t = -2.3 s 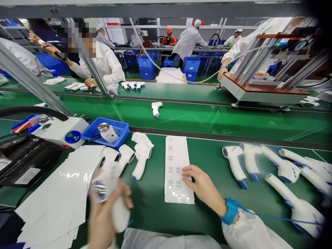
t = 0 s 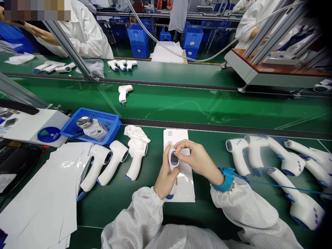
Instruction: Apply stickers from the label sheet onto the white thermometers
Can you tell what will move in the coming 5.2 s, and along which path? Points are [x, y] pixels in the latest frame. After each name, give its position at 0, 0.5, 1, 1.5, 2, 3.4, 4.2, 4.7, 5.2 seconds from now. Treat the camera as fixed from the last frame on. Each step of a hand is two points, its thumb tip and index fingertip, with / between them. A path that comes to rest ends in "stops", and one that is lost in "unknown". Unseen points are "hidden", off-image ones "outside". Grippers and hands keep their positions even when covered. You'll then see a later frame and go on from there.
white and blue thermometer: [173, 167] [173, 168] [172, 168] [169, 166] [167, 155] hidden [183, 102] [176, 91] [176, 91]
white and blue thermometer: [238, 154] [238, 154] [238, 154] [238, 154] [238, 154] [238, 154] [238, 154] [233, 151] [171, 166]
left hand: [180, 166]/[170, 144] [174, 161]/[168, 145] [174, 161]/[169, 146] [169, 151]/[170, 146] [169, 154]/[166, 143] [173, 160]/[164, 142] [175, 144]/[167, 134] [175, 158]/[169, 147] [178, 157]/[165, 142]
right hand: [177, 152]/[177, 155] [177, 152]/[177, 155] [176, 151]/[177, 154] [176, 146]/[176, 150] [175, 158]/[177, 156] [173, 150]/[176, 151] [173, 120]/[177, 113] [229, 160]/[235, 155] [175, 206]/[173, 201]

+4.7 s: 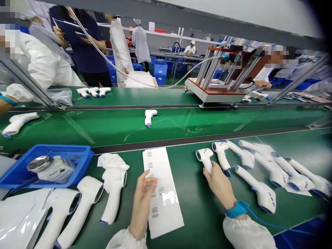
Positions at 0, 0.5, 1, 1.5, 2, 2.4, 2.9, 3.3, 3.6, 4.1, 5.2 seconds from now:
white and blue thermometer: [206, 160] [153, 192] [154, 190] [152, 192] [152, 192] [151, 192] [151, 191] [152, 191] [152, 192] [150, 191] [144, 170]
clear printed sticker: hidden hidden [163, 187] [163, 196] [153, 177] [153, 177] [153, 177] [153, 177] [153, 177] [154, 175] [144, 163]
left hand: [157, 180]/[150, 170] [159, 178]/[145, 165] [159, 181]/[146, 165] [160, 182]/[145, 167] [161, 183]/[148, 164] [160, 186]/[149, 165] [159, 184]/[147, 165] [156, 181]/[147, 167] [155, 182]/[147, 167] [155, 181]/[147, 167] [141, 164]/[138, 156]
right hand: [205, 169]/[209, 163] [163, 240]/[160, 235] [164, 185]/[161, 189] [168, 200]/[168, 202] [156, 175]/[156, 177] [154, 172]/[154, 174] [153, 171]/[153, 173] [154, 171]/[154, 173] [154, 171]/[154, 173] [152, 177]/[150, 171] [149, 179]/[147, 164]

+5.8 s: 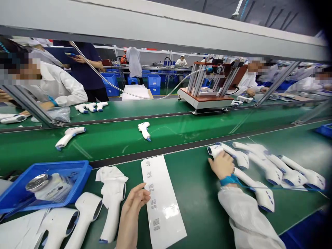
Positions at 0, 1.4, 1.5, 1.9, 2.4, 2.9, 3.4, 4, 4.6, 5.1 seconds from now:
white and blue thermometer: [216, 152] [135, 202] [135, 202] [151, 205] [150, 203] [148, 202] [149, 201] [147, 201] [146, 199] [144, 199]
clear printed sticker: hidden [153, 203] [154, 218] [162, 211] [152, 187] stops
left hand: [145, 189]/[145, 183] [147, 188]/[135, 175] [146, 187]/[135, 174] [158, 192]/[148, 177] [160, 190]/[148, 175] [160, 195]/[147, 176] [160, 198]/[147, 176] [155, 191]/[147, 176] [156, 192]/[148, 176] [157, 194]/[148, 176]
right hand: [209, 156]/[217, 151] [156, 200]/[154, 204] [158, 219]/[156, 225] [168, 213]/[167, 215] [158, 187]/[159, 189] [155, 183]/[155, 185] [155, 182]/[155, 184] [154, 182]/[155, 185] [155, 181]/[154, 184] [151, 191]/[148, 179]

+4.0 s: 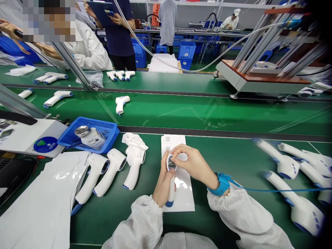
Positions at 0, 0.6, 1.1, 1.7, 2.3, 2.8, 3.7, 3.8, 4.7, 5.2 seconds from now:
white and blue thermometer: [171, 175] [171, 174] [171, 174] [165, 157] [95, 102] stops
white and blue thermometer: [296, 203] [296, 203] [296, 203] [296, 203] outside [207, 195] [157, 163] [157, 163] [176, 176] [177, 175]
clear printed sticker: [171, 163] [171, 162] [171, 162] [162, 148] hidden hidden hidden hidden hidden hidden
clear printed sticker: hidden hidden hidden hidden hidden hidden [167, 158] [166, 165] [176, 170] [177, 170]
left hand: [173, 166]/[166, 151] [173, 167]/[167, 151] [175, 169]/[167, 151] [159, 151]/[152, 142] [167, 160]/[167, 156] [197, 181]/[187, 157] [165, 155]/[155, 142] [164, 153]/[154, 140] [182, 177]/[171, 156] [182, 180]/[172, 155]
right hand: [174, 158]/[174, 161] [174, 157]/[174, 160] [169, 165]/[168, 154] [165, 166]/[164, 161] [256, 167]/[276, 163] [210, 186]/[201, 164] [168, 156]/[167, 158] [169, 166]/[169, 167] [178, 165]/[180, 168] [179, 164]/[179, 167]

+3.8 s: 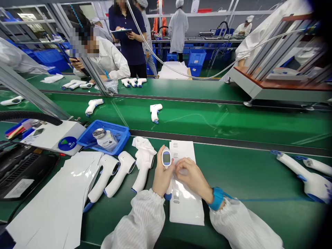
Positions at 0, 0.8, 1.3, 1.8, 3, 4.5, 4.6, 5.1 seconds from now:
white and blue thermometer: [167, 168] [187, 184] [189, 183] hidden [187, 183] [185, 181] [181, 178] [193, 109]
clear printed sticker: [175, 171] [186, 178] [186, 177] [186, 177] [184, 176] [180, 175] [179, 172] hidden
left hand: [173, 159]/[164, 145] [191, 185]/[180, 162] [191, 189]/[181, 162] unknown
right hand: [178, 173]/[177, 174] [187, 173]/[189, 176] [189, 172]/[189, 175] [187, 172]/[187, 175] [191, 166]/[189, 167] [176, 181]/[177, 161] [177, 183]/[178, 158] [205, 123]/[209, 117]

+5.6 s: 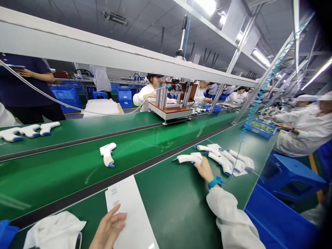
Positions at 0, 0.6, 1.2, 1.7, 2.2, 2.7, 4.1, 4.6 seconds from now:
white and blue thermometer: [191, 158] outside outside outside [125, 248] [124, 247] outside [106, 222]
clear printed sticker: hidden outside outside outside [125, 236] [125, 235] [125, 235] [104, 208]
left hand: [122, 211]/[116, 199] outside/[73, 247] outside/[100, 240] [129, 241]/[113, 219] [138, 238]/[120, 215] [138, 241]/[121, 215] [130, 242]/[118, 219] [105, 238]/[88, 215]
right hand: [193, 165]/[194, 157] outside outside outside [128, 226]/[128, 229] [127, 223]/[126, 227] [122, 223]/[121, 227] [112, 233]/[108, 214]

